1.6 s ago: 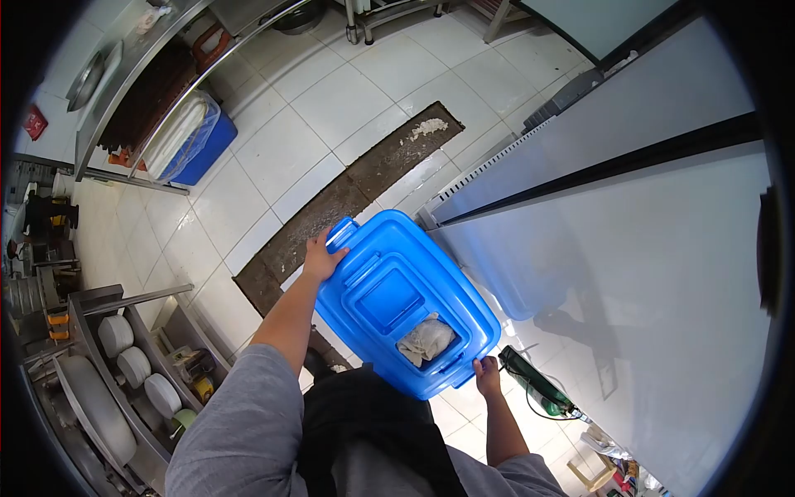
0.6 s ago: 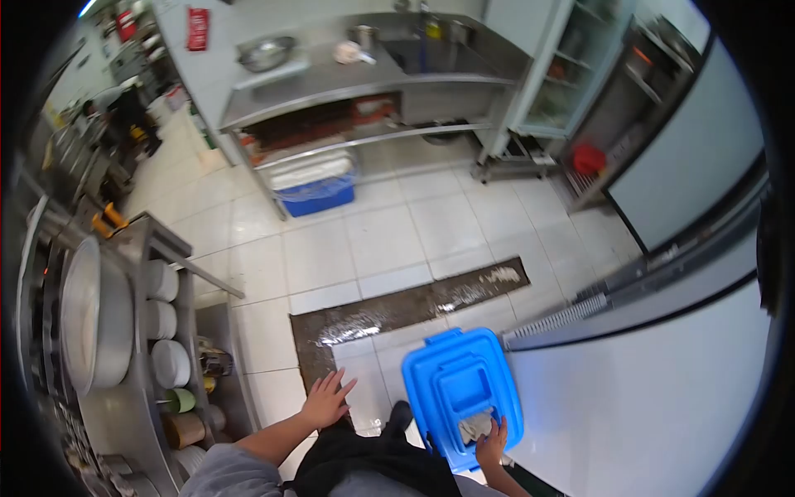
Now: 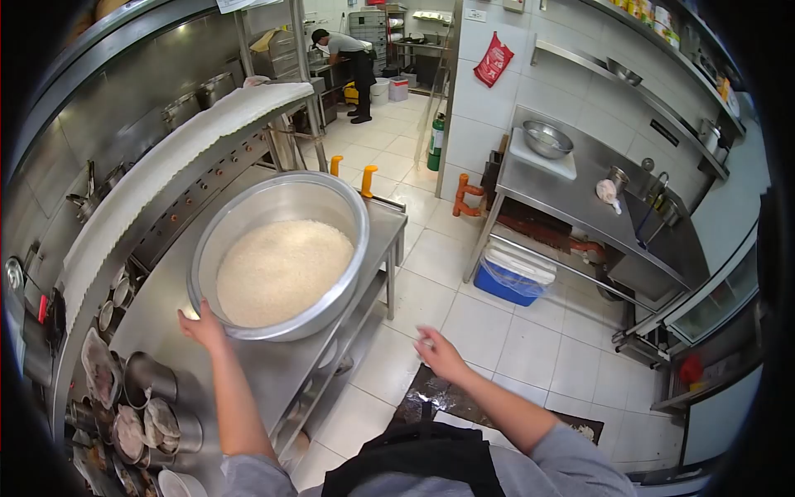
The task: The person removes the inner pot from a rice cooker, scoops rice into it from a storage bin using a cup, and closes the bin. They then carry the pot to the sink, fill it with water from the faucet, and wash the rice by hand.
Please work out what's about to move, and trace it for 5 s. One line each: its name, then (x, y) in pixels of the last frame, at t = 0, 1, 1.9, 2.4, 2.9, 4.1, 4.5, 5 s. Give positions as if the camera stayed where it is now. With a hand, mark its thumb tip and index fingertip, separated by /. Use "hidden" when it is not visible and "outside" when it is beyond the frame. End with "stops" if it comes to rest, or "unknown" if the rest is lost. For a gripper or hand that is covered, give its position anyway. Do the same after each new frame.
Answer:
blue rice storage bin: (584, 487) (636, 426) hidden hidden hidden hidden hidden hidden
large metal pot of rice: (281, 258) (456, 295) (651, 270) (652, 249) (651, 245) (632, 225) (623, 192) (625, 187)
small steel container of food: (617, 179) (617, 179) (617, 179) (617, 179) (620, 177) (597, 146) stops
knotted plastic bag of meat: (606, 191) (606, 191) (606, 191) (606, 191) (606, 191) (590, 181) stops
left hand: (208, 302)/(188, 298) (381, 274)/(375, 266) (634, 209)/(629, 209) (638, 192)/(632, 195) (626, 177)/(625, 174) (602, 186)/(601, 183) (631, 179)/(631, 173) (648, 200)/(642, 192)
right hand: (418, 341)/(420, 326) (564, 300)/(563, 289) (697, 281)/(698, 280) (693, 257)/(694, 255) (690, 247)/(691, 245) (672, 225)/(673, 225) (659, 203)/(660, 203) (657, 206)/(659, 205)

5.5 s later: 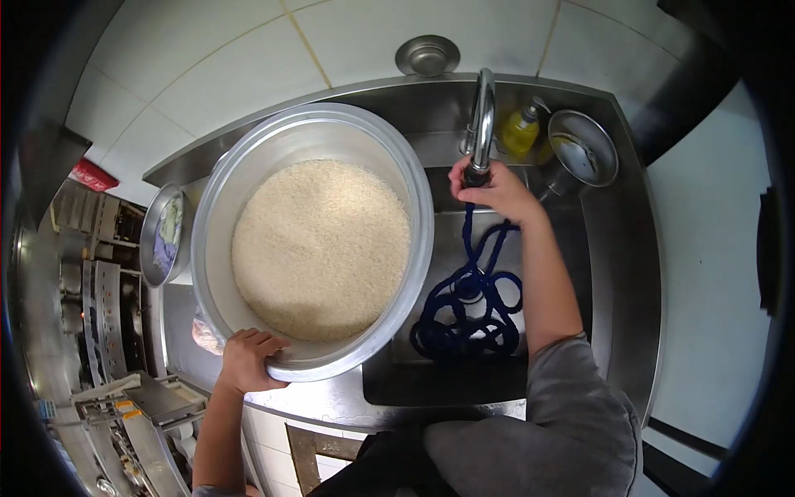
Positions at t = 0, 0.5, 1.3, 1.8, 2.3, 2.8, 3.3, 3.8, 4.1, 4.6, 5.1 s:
large metal pot of rice: (313, 242) (306, 244) (298, 246) (312, 249) (307, 244) (307, 239) (299, 248) (289, 257) (283, 252) (274, 255) (275, 256)
chrome gooseneck faucet: (482, 118) (482, 118) (482, 118) (482, 118) (484, 115) (437, 67) (449, 77) stops
left hand: (283, 374)/(284, 344) (282, 374)/(280, 348) (280, 376)/(277, 350) (282, 371)/(279, 348) (295, 370)/(291, 346) (330, 362)/(317, 339) (333, 368)/(318, 342) (266, 354)/(264, 334) (252, 340)/(251, 323) (254, 347)/(253, 328) (257, 332)/(260, 308)
right hand: (463, 179)/(459, 160) (445, 152)/(459, 153) (480, 166)/(510, 142) (488, 184)/(500, 146) (506, 119)/(496, 130) (387, 83)/(400, 100) (423, 164)/(420, 155) (344, 315)/(369, 317) (339, 292)/(374, 302) (349, 289)/(375, 294) (356, 293)/(377, 294)

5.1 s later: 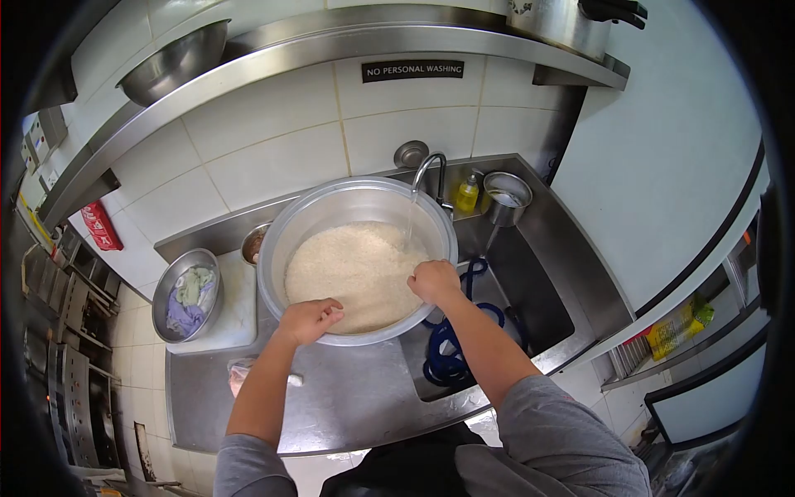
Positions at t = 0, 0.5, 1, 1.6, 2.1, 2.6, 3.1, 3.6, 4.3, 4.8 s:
left hand: (343, 321)/(338, 310) (345, 309)/(329, 304) (341, 306)/(328, 305) (338, 302)/(327, 301) (336, 300)/(326, 300) stops

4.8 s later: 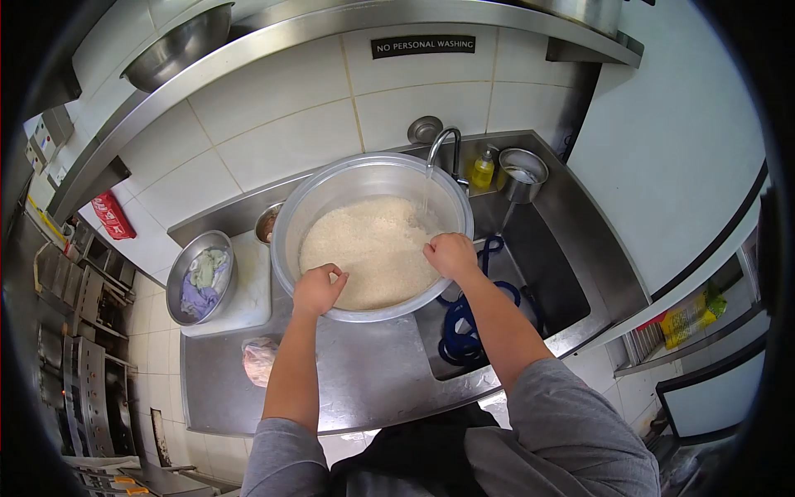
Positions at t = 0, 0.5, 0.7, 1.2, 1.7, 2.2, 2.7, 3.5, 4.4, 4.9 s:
left hand: (345, 273)/(338, 273) (345, 273)/(338, 273) (352, 277)/(345, 277) (385, 319)/(385, 302) (417, 308)/(410, 294) (427, 299)/(417, 288) (435, 297)/(421, 287) (435, 299)/(419, 289) (397, 317)/(399, 294) (358, 322)/(351, 310)
right hand: (428, 245)/(437, 251) (429, 244)/(437, 250) (430, 239)/(438, 246) (439, 218)/(445, 222) (451, 191)/(451, 171) (442, 184)/(442, 164) (442, 183)/(441, 165) (442, 184)/(442, 166) (442, 183)/(438, 166) (446, 231)/(439, 221)

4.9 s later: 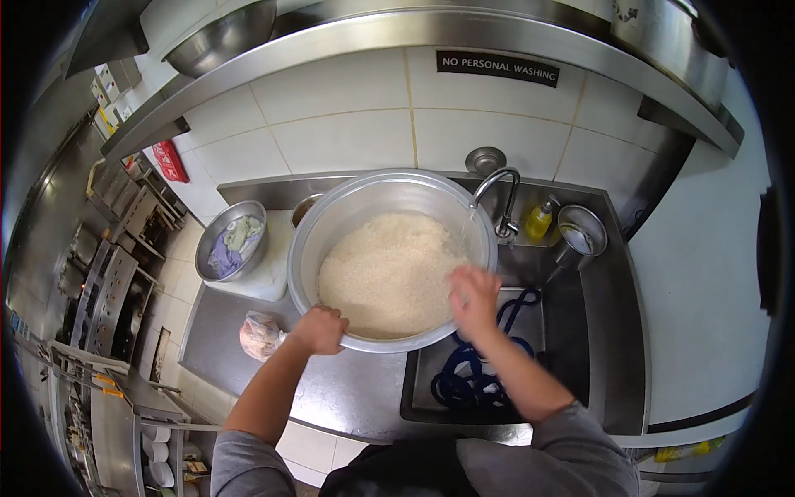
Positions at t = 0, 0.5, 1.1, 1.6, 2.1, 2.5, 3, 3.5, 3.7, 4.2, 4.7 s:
left hand: (342, 341)/(340, 328) (390, 354)/(396, 334) (410, 353)/(405, 337) (380, 354)/(383, 336) stops
right hand: (454, 288)/(449, 276) (474, 286)/(476, 287) (453, 246)/(457, 243) (439, 266)/(444, 244) (431, 239)/(438, 229) (443, 255)/(448, 249) (430, 243)/(434, 244) (438, 264)/(439, 259) (440, 255)/(442, 247) (427, 239)/(430, 238) (432, 260)/(432, 257)

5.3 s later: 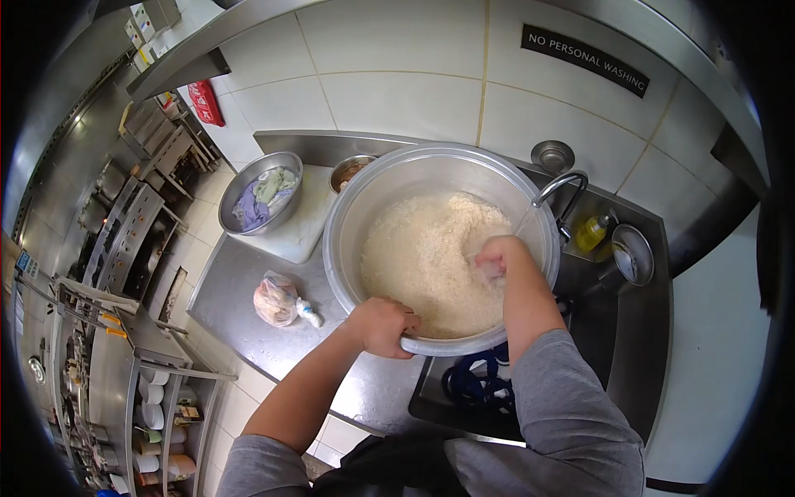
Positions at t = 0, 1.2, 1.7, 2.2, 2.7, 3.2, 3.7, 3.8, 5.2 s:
right hand: (481, 250)/(486, 251) (470, 244)/(472, 243) (475, 235)/(477, 233) (476, 250)/(477, 244) (474, 234)/(477, 236) (472, 247)/(475, 248) (485, 246)/(487, 240) (479, 255)/(479, 251) (477, 251)/(477, 248)

